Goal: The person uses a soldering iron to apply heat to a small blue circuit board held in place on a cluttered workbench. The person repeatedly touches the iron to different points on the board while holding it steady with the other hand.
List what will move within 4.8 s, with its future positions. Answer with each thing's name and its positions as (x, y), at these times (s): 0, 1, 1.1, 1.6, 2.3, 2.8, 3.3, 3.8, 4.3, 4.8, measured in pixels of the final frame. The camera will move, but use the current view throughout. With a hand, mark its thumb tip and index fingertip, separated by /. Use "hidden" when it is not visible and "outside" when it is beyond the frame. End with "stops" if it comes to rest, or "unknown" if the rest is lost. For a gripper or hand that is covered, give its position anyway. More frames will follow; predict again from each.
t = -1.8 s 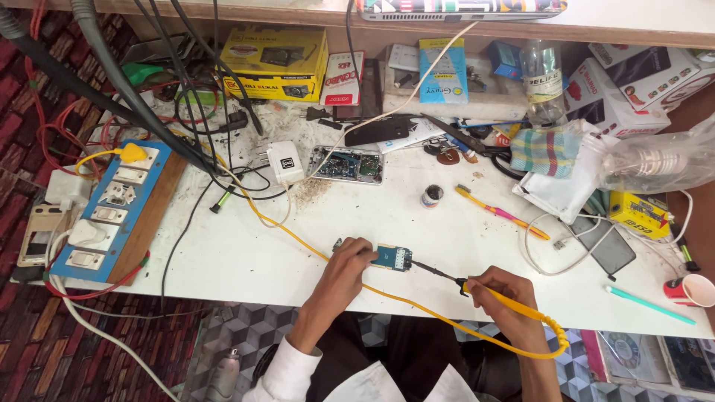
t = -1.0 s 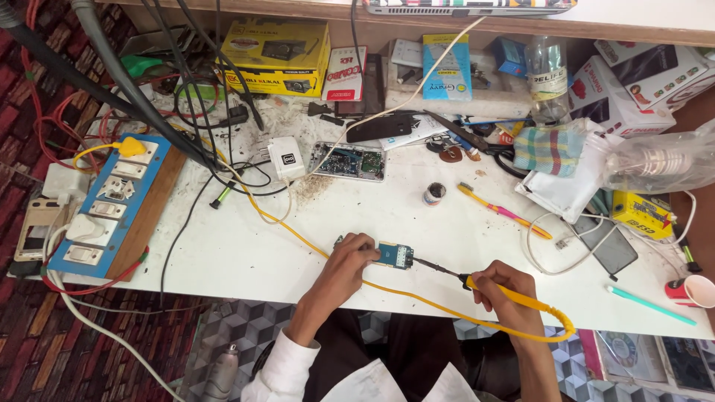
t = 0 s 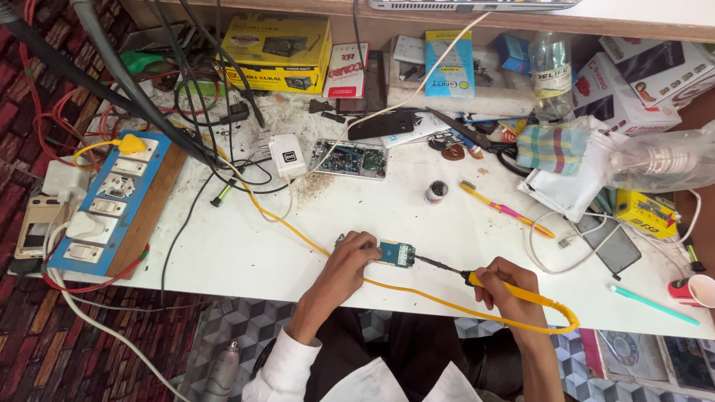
yellow soldering iron: (478, 280) (475, 279) (474, 280) (472, 276) (467, 292) (457, 301) (445, 306) (447, 317) (444, 315) (454, 303)
right hand: (481, 272)/(482, 289) (474, 275)/(472, 284) (473, 275)/(472, 288) (471, 270)/(472, 282) (466, 287)/(466, 297) (455, 297)/(456, 299) (439, 302)/(443, 303) (444, 317)/(448, 317) (438, 315)/(442, 315) (456, 296)/(462, 313)

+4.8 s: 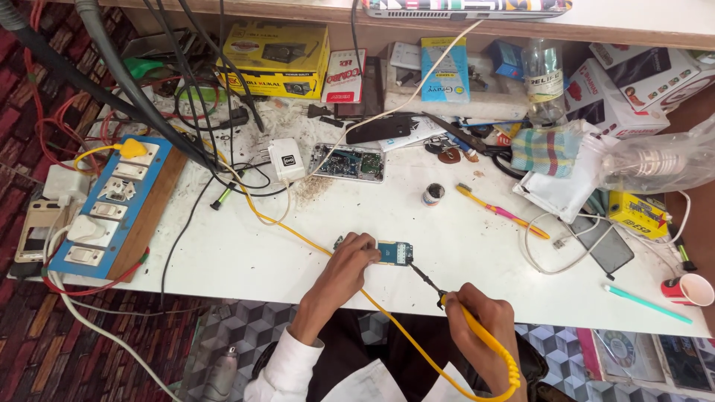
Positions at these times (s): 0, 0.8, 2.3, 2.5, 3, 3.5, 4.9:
right hand: (453, 296)/(460, 313) (458, 294)/(463, 309) (454, 288)/(460, 302) (452, 290)/(459, 301) (448, 296)/(451, 301) (459, 289)/(461, 300) (443, 300)/(447, 295)

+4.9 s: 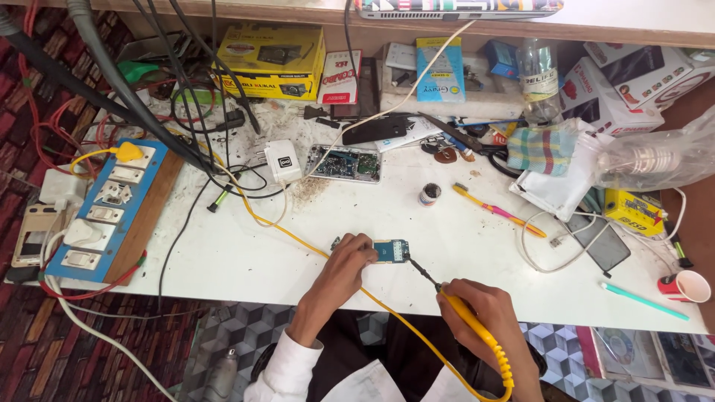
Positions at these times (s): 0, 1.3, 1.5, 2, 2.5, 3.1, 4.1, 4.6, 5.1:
yellow soldering iron: (447, 295) (454, 290) (447, 294) (452, 288) (455, 306) (451, 303) (456, 300) (445, 308) (441, 312)
right hand: (440, 299)/(444, 295) (452, 289)/(454, 292) (441, 300)/(447, 293) (453, 284)/(456, 297) (456, 300)/(458, 306) (451, 299)/(453, 306) (456, 294)/(457, 301) (441, 308)/(445, 309) (434, 318)/(439, 311)

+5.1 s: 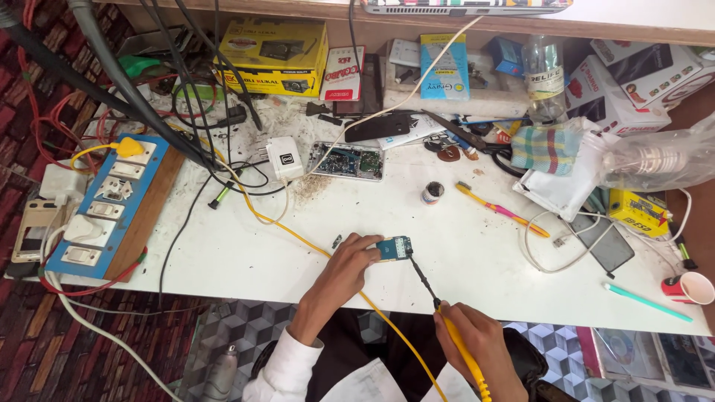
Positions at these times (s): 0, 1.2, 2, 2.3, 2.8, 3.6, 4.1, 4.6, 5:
yellow soldering iron: (444, 312) (454, 307) (447, 300) (447, 300) (455, 297) (458, 293) (457, 296) (453, 298) (449, 299)
right hand: (437, 318)/(442, 310) (452, 302)/(455, 304) (444, 299)/(447, 304) (442, 302)/(445, 302) (455, 288)/(463, 304) (457, 288)/(463, 297) (456, 290)/(463, 303) (449, 299)/(453, 303) (451, 293)/(451, 300)

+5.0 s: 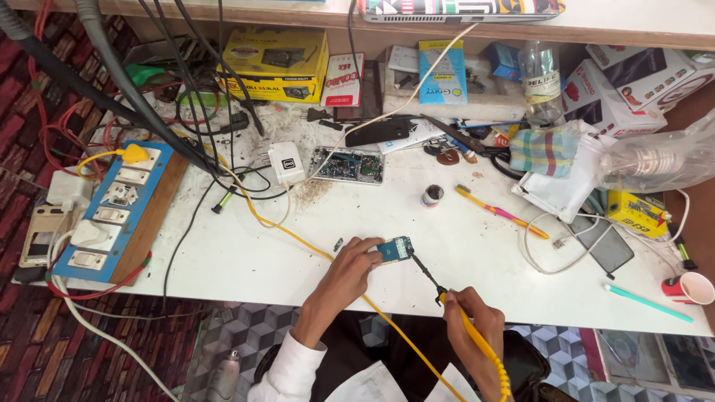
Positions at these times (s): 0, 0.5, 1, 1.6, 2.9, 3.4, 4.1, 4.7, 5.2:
yellow soldering iron: (449, 301) (457, 309) (449, 304) (452, 304) (459, 307) (449, 311) (446, 310) (446, 309) (457, 318)
right hand: (451, 295)/(451, 302) (459, 303)/(459, 309) (444, 305)/(449, 306) (454, 298)/(458, 314) (458, 300)/(462, 303) (446, 309)/(450, 309) (446, 303)/(449, 311) (445, 302)/(447, 309) (459, 312)/(460, 317)

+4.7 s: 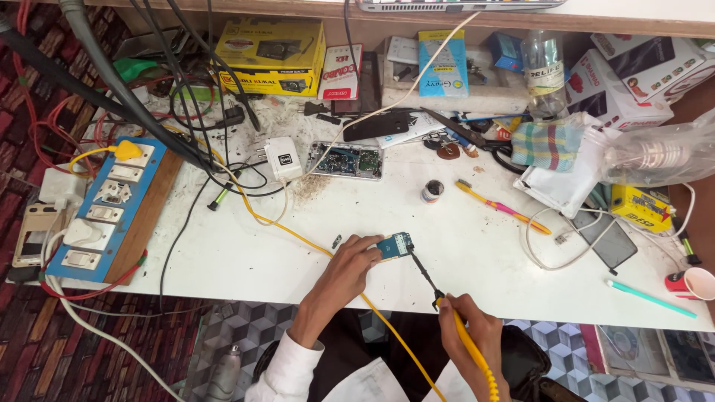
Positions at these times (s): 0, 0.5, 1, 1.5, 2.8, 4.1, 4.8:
yellow soldering iron: (446, 306) (457, 315) (444, 311) (443, 306) (446, 312) (456, 315) (439, 310)
right hand: (444, 299)/(447, 306) (460, 308)/(461, 314) (438, 310)/(443, 310) (442, 302)/(444, 305) (445, 308)/(447, 311) (455, 311)/(459, 310) (433, 310)/(438, 308)

